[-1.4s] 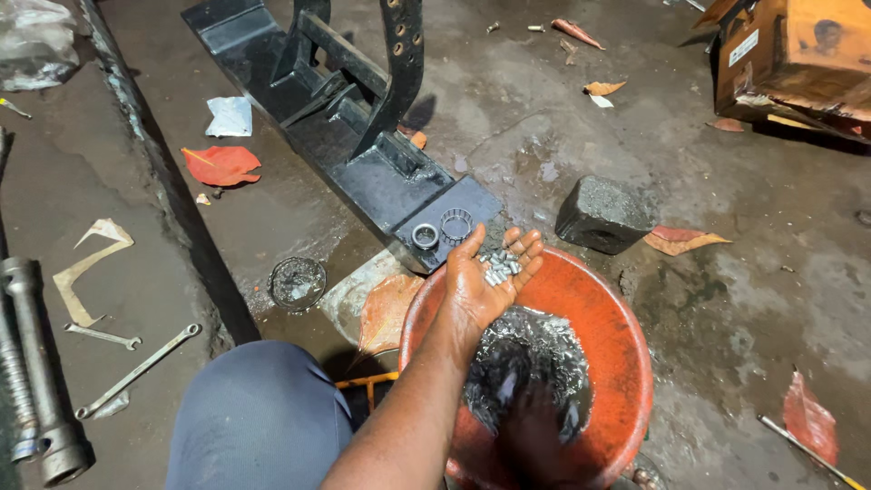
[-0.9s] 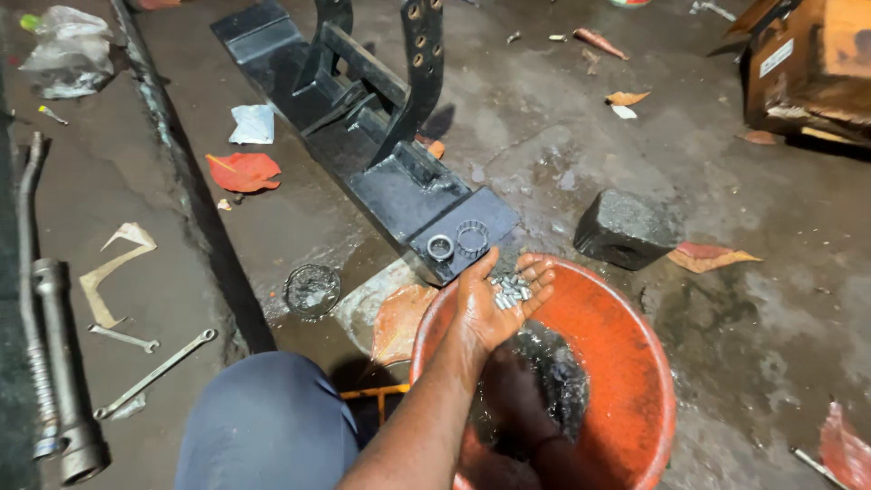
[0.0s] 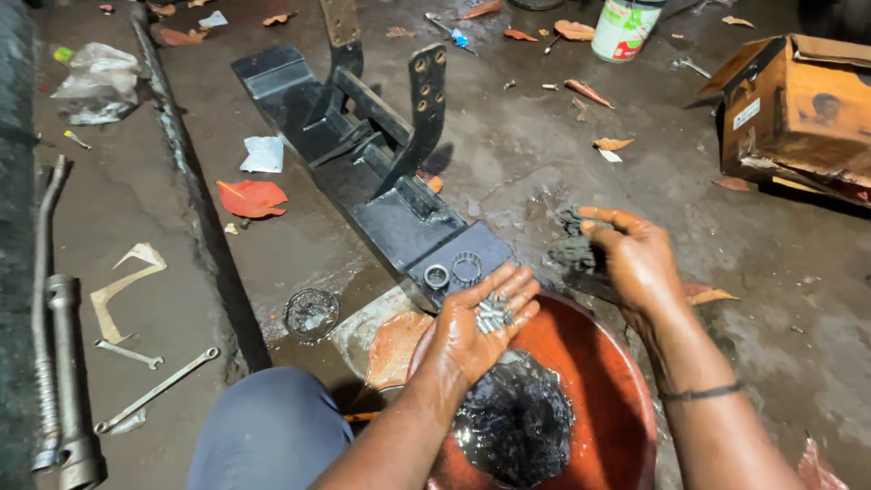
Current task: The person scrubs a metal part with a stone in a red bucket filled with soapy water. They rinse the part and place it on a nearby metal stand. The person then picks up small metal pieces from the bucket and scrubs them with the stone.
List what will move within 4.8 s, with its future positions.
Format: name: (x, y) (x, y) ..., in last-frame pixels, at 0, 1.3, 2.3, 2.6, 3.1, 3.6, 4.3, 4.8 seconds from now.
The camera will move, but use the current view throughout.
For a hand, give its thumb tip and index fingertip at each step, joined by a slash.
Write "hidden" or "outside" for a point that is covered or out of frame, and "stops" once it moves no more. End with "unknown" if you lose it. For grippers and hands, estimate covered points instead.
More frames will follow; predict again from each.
bunch of small metal bearing rollers: (491, 314) (492, 289) (490, 282) (489, 279) (492, 289) (491, 295) stops
dark grey scrubbing rag: (574, 245) (497, 253) (476, 259) (549, 245) (505, 269) (502, 277) (544, 275) (527, 281)
left hand: (488, 275)/(513, 266) (481, 258)/(508, 246) (443, 269)/(486, 240) (465, 249)/(501, 231) (476, 250)/(510, 235) (485, 256)/(514, 243) (490, 258)/(519, 248) (480, 259)/(509, 248)
right hand: (584, 232)/(580, 215) (507, 272)/(501, 233) (481, 292)/(472, 245) (567, 232)/(562, 224) (515, 280)/(518, 261) (505, 291)/(508, 263) (528, 265)/(544, 265) (516, 291)/(541, 278)

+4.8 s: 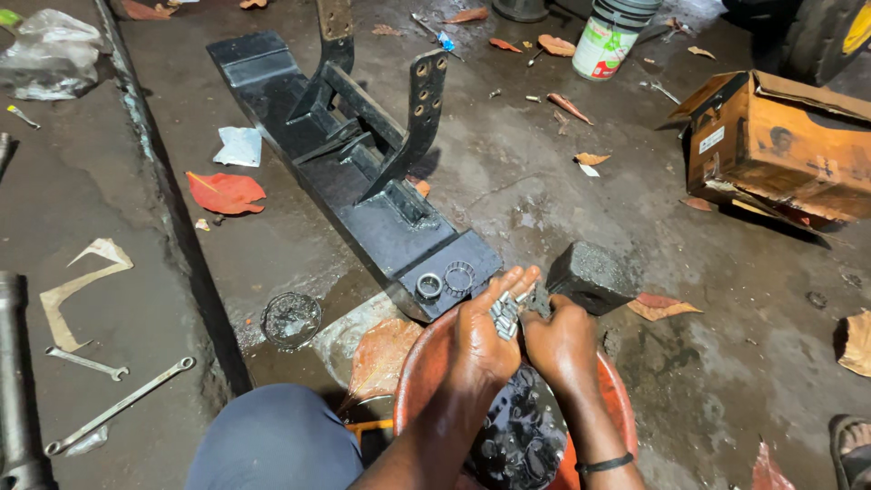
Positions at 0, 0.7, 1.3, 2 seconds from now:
bunch of small metal bearing rollers: (506, 314) (513, 328) (506, 317) (504, 336)
dark grey scrubbing rag: (539, 301) (538, 306) (575, 366) (636, 365)
left hand: (493, 277)/(520, 267) (508, 290)/(532, 283) (494, 284)/(523, 274) (489, 303)/(511, 305)
right hand: (529, 311)/(551, 298) (541, 286)/(550, 308) (598, 340)/(582, 343) (651, 387)/(631, 372)

